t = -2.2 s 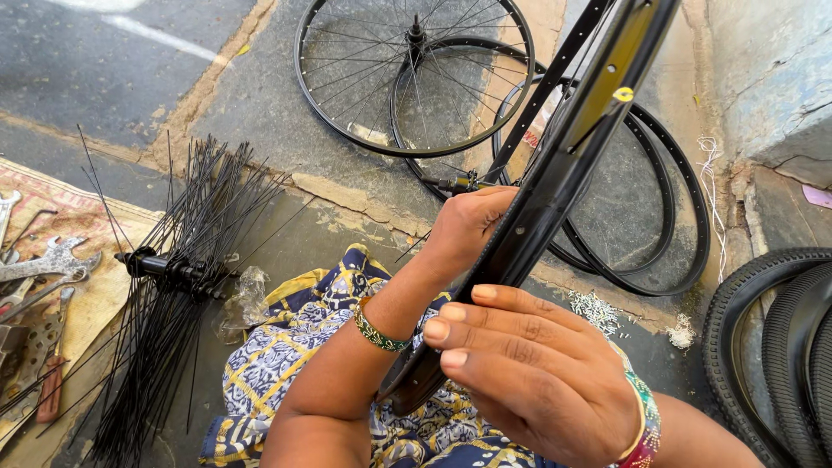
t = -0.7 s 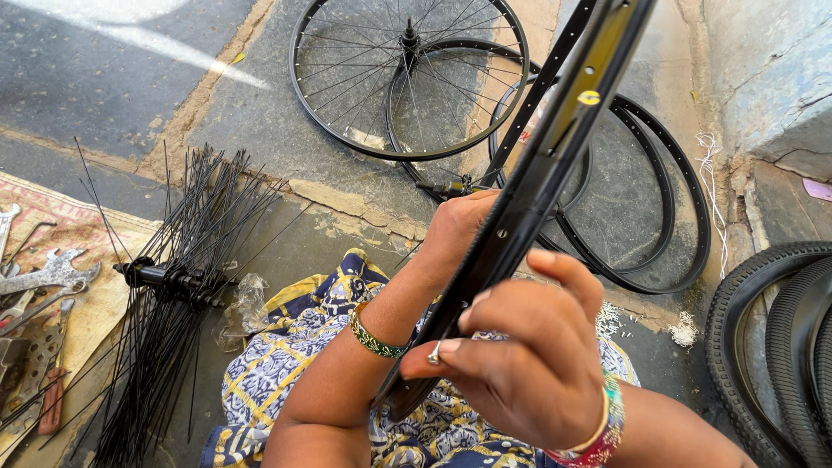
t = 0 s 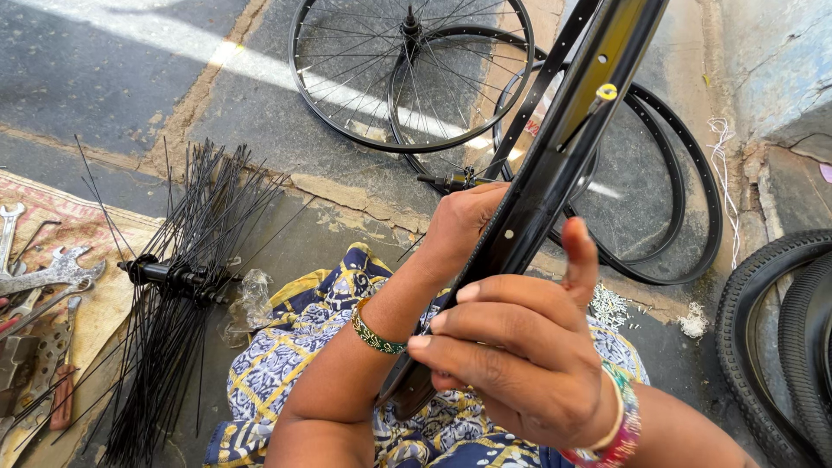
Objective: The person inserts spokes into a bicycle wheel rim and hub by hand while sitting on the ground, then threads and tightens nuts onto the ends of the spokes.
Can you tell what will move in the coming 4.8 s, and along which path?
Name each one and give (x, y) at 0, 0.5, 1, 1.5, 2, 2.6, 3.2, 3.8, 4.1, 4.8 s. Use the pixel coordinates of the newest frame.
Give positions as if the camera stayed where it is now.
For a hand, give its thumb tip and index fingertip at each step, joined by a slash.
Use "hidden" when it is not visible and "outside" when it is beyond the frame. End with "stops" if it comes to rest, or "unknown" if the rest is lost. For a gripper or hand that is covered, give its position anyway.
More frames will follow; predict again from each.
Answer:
black bicycle rim with partly laced hub and spokes: (536, 192) (533, 189) (529, 189) (535, 190) (531, 191) (536, 192) (525, 193) (552, 190) (590, 177) (614, 153)
left hand: (525, 220)/(541, 196) (524, 221)/(540, 194) (518, 219)/(541, 197) (518, 212)/(540, 200) (520, 216)/(538, 197) (521, 217)/(544, 203) (417, 274)/(429, 234) (481, 255)/(454, 197) (541, 167)/(504, 108) (557, 171)/(535, 115)
right hand: (430, 375)/(421, 344) (435, 392)/(422, 358) (436, 381)/(421, 349) (423, 374)/(422, 344) (425, 365)/(424, 343) (428, 369)/(432, 351) (461, 285)/(469, 275) (686, 194)/(702, 152) (481, 335)/(476, 313) (448, 258)/(446, 225)

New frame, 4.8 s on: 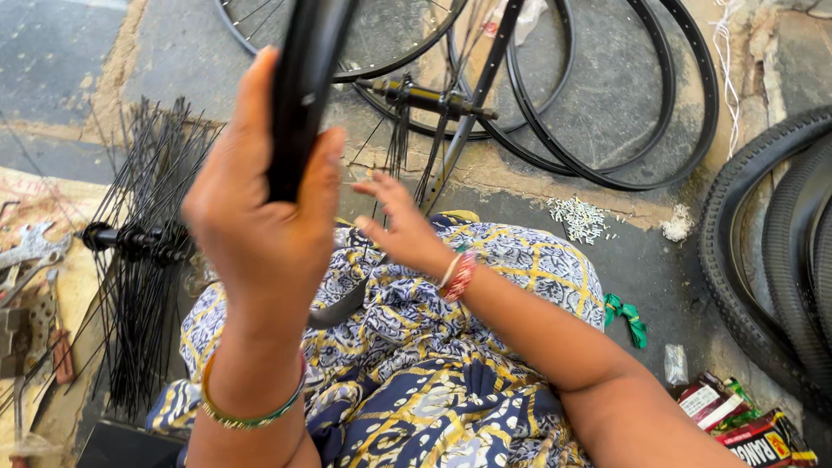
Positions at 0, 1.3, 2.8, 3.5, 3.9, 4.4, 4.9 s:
black bicycle rim with partly laced hub and spokes: (410, 97) (407, 91) (403, 96) (359, 86) (300, 62) (281, 39) (247, 29)
left hand: (338, 134)/(264, 69) (363, 160)/(292, 93) (316, 143)/(238, 70) (205, 130)/(121, 63) (129, 121)/(51, 48) (87, 129)/(7, 58) (64, 130)/(7, 73)
right hand: (358, 220)/(354, 184) (337, 136)/(333, 107) (446, 233)/(441, 207) (427, 249)/(417, 236) (429, 251)/(420, 240) (426, 253)/(418, 243) (425, 258)/(416, 248)

